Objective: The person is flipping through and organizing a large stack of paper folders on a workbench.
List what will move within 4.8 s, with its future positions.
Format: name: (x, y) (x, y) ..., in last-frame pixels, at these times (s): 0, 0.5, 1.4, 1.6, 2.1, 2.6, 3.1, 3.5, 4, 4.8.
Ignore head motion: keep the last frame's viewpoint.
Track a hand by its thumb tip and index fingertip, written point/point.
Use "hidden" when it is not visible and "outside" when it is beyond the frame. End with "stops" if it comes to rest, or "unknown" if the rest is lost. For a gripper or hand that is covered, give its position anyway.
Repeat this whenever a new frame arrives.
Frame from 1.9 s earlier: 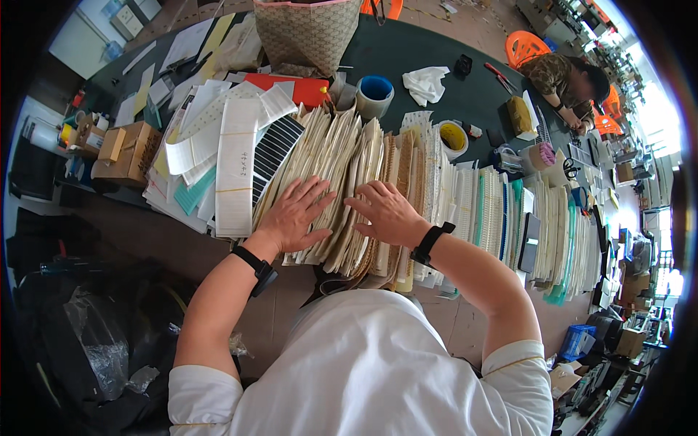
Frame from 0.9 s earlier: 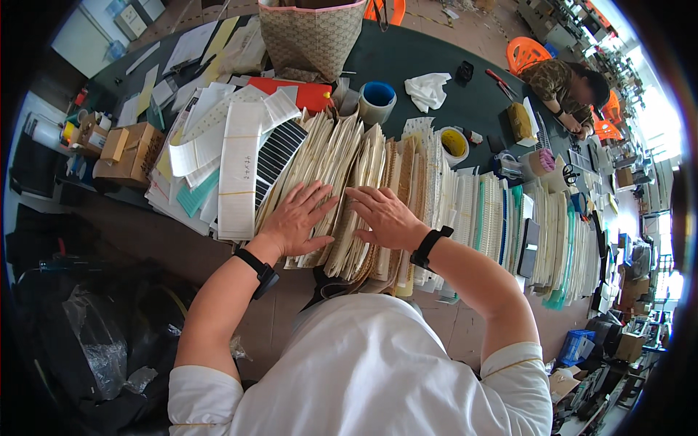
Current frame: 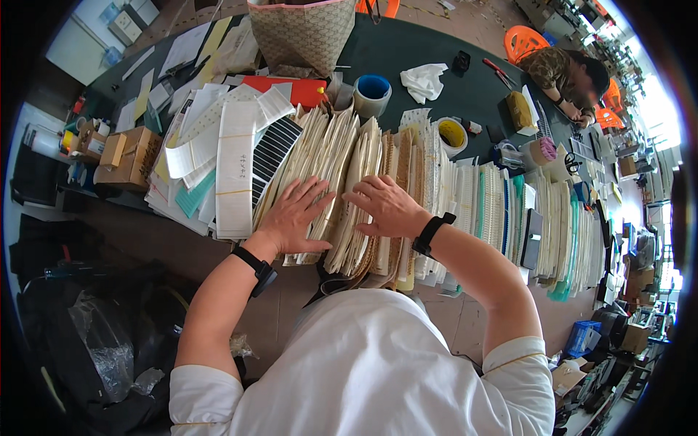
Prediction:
left hand: (329, 242)/(335, 191) (324, 231)/(330, 190) (326, 231)/(332, 189) (324, 230)/(332, 188) (321, 229)/(337, 195) (324, 230)/(339, 195) (318, 230)/(329, 195) (322, 232)/(327, 194) (317, 229)/(325, 195) (315, 227)/(324, 194)
right hand: (358, 227)/(353, 198) (352, 226)/(353, 201) (354, 218)/(341, 196) (356, 216)/(345, 194) (361, 216)/(354, 196) (365, 217)/(356, 195) (362, 219)/(351, 193) (357, 222)/(337, 193) (360, 222)/(346, 196) (355, 222)/(337, 196)

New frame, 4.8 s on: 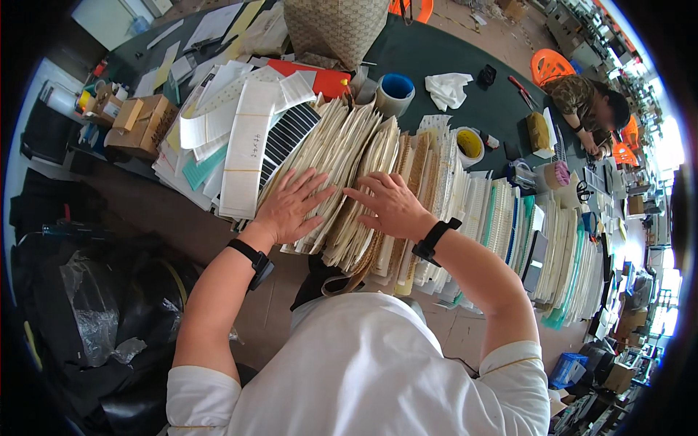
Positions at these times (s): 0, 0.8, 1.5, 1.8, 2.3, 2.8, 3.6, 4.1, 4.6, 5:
left hand: (320, 217)/(334, 186) (325, 221)/(337, 186) (319, 216)/(335, 186) (319, 216)/(335, 186) (324, 218)/(334, 185) (323, 216)/(336, 184) (334, 217)/(342, 182) (327, 218)/(336, 182) (321, 213)/(331, 179) (319, 211)/(330, 179)
right hand: (361, 218)/(347, 190) (361, 215)/(348, 186) (362, 213)/(356, 188) (356, 214)/(344, 180) (356, 213)/(350, 183) (361, 211)/(362, 189) (371, 212)/(370, 187) (353, 213)/(359, 179) (348, 220)/(345, 185) (350, 219)/(351, 188)

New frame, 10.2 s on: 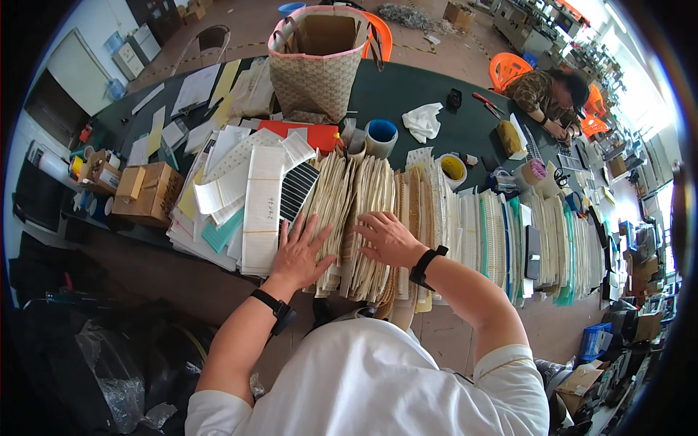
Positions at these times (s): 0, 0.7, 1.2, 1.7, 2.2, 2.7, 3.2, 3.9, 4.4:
right hand: (361, 250)/(355, 227) (357, 244)/(356, 226) (358, 249)/(351, 228) (359, 251)/(351, 229) (362, 249)/(355, 230) (355, 253)/(342, 225) stops

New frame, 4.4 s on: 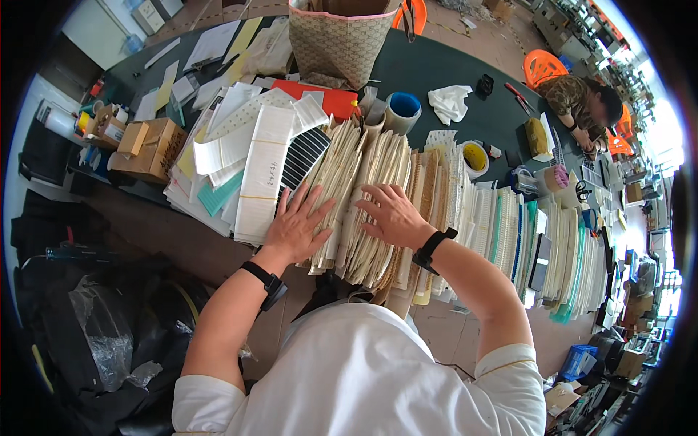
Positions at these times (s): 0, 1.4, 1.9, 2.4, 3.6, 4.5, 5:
right hand: (362, 226)/(351, 198) (360, 220)/(355, 197) (367, 220)/(361, 198) (352, 224)/(343, 194) (347, 227)/(334, 197) (354, 229)/(351, 199) (346, 223)/(335, 190)

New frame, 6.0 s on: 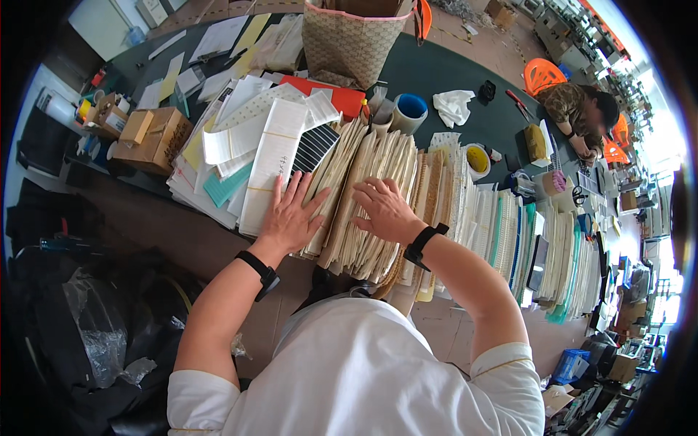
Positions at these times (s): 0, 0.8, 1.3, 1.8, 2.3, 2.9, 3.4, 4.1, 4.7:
right hand: (356, 221)/(354, 193) (346, 217)/(337, 188) (350, 217)/(344, 192) (348, 216)/(341, 188) (342, 216)/(334, 187) stops

